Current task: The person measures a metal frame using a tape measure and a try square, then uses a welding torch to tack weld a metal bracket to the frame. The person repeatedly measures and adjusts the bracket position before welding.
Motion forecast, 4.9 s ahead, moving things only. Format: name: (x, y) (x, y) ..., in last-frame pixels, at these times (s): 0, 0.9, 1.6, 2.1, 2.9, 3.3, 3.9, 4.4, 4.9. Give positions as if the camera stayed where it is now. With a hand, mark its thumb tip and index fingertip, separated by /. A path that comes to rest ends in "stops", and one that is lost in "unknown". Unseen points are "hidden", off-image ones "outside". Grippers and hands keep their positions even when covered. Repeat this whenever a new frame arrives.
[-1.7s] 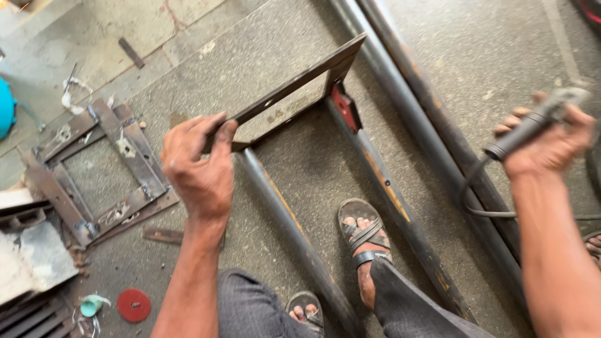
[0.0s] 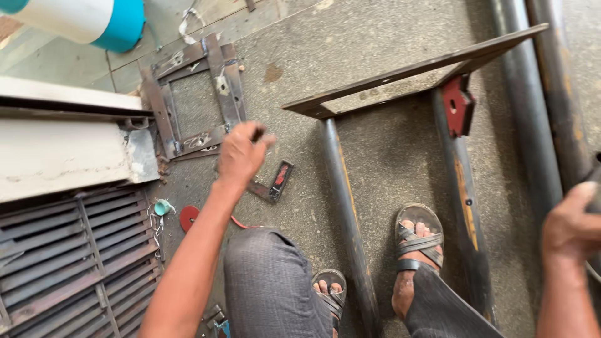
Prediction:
try square with red handle: (270, 192) (279, 216) (272, 212) (270, 205) (273, 203) (277, 200) (282, 198) (282, 212) (345, 183)
long steel pipe: (351, 230) (351, 230) (325, 273) (341, 267) (344, 271) (342, 272) (341, 272) (342, 281) (332, 269)
left hand: (279, 144)/(264, 134) (275, 212)/(277, 216) (331, 236)/(325, 227) (354, 247)/(339, 236) (360, 253)/(340, 237) (360, 254)/(338, 234) (359, 258)/(344, 239) (359, 261)/(334, 242) (349, 256)/(322, 239)
right hand: (563, 200)/(577, 191) (292, 256)/(303, 204) (273, 227)/(275, 212) (263, 215)/(267, 203) (268, 209)/(280, 195) (268, 206)/(276, 196) (274, 207)/(282, 198) (285, 223)/(289, 215) (341, 193)/(347, 188)

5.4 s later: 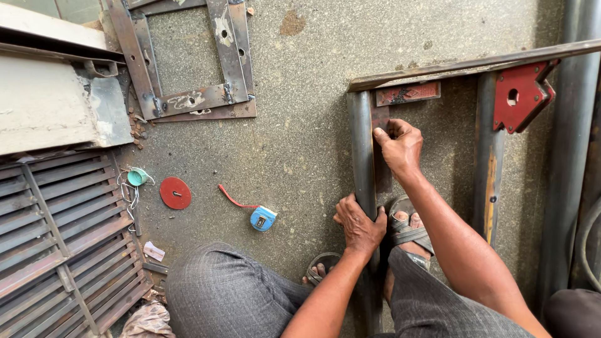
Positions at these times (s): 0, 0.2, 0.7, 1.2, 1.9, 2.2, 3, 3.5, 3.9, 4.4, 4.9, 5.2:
try square with red handle: (380, 115) (383, 116) (380, 118) (378, 117) (389, 130) (383, 139) (382, 123) stops
left hand: (383, 210)/(355, 192) (384, 211)/(356, 194) (381, 213)/(354, 195) (380, 212)/(354, 196) (376, 211)/(352, 195) (378, 212)/(353, 195) (377, 214)/(352, 197) stops
right hand: (377, 130)/(382, 125) (379, 131)/(383, 128) (375, 132)/(379, 129) (371, 132)/(376, 127) (383, 141)/(384, 138) (377, 151)/(380, 145) (374, 136)/(377, 129) stops

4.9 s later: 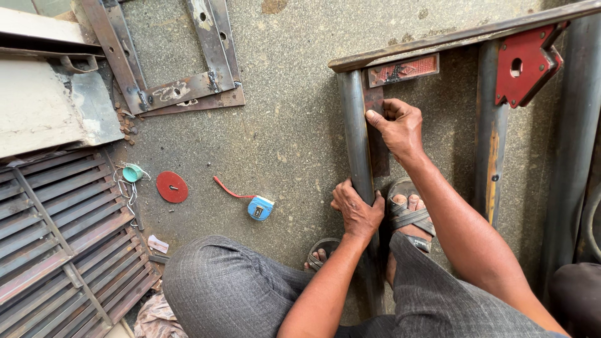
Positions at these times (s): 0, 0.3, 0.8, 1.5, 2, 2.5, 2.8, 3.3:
try square with red handle: (374, 100) (373, 98) (374, 97) (392, 121) (390, 129) (391, 108) outside outside
blue tape measure: (260, 208) (260, 208) (260, 208) (260, 208) (260, 208) (260, 208) (278, 201) outside
long steel pipe: (364, 208) (362, 209) (367, 208) (356, 208) (360, 210) (398, 172) stops
left hand: (379, 195)/(352, 178) (379, 195)/(352, 179) (381, 194)/(353, 178) (379, 192)/(352, 176) (383, 186)/(353, 173) (300, 175)/(258, 173) (297, 197)/(266, 194) (75, 191)/(132, 184)
right hand: (369, 114)/(374, 108) (367, 113)/(372, 107) (368, 111)/(374, 105) (401, 135)/(403, 126) (403, 146)/(410, 120) (406, 130)/(422, 108) (398, 124)/(425, 94) (583, 106)/(597, 92)

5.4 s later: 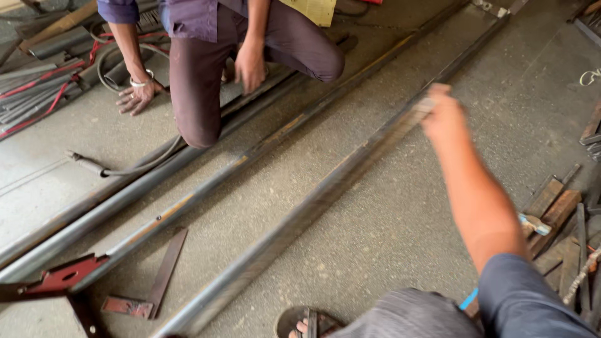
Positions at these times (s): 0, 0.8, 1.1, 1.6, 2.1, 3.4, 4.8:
blue tape measure: hidden (239, 268) (233, 267) (210, 282) (217, 290) outside outside
left hand: (206, 307)/(200, 294) (250, 267)/(240, 271) (244, 265)/(236, 267) (225, 273)/(218, 275) (234, 284)/(225, 279) outside outside
right hand: (428, 89)/(427, 89) (411, 133)/(411, 130) (397, 138)/(397, 140) (303, 247)/(301, 246) (287, 282)/(284, 286) outside outside

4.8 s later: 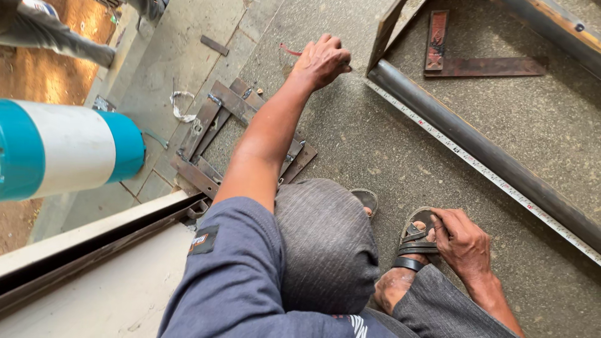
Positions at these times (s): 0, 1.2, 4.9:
right hand: (433, 219)/(434, 212) (487, 181)/(490, 171) (541, 191)/(540, 199)

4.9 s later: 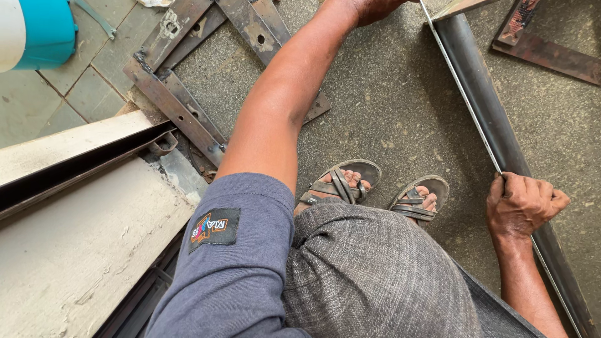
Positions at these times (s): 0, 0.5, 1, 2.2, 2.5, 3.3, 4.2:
blue tape measure: hidden hidden hidden (402, 85) (374, 87) (379, 82) (396, 89)
right hand: (508, 187)/(505, 193) (510, 189)/(507, 194) (496, 181)/(496, 186) (478, 195)/(484, 192) (485, 201)/(489, 212) (474, 200)/(478, 214) (459, 185)/(462, 185)

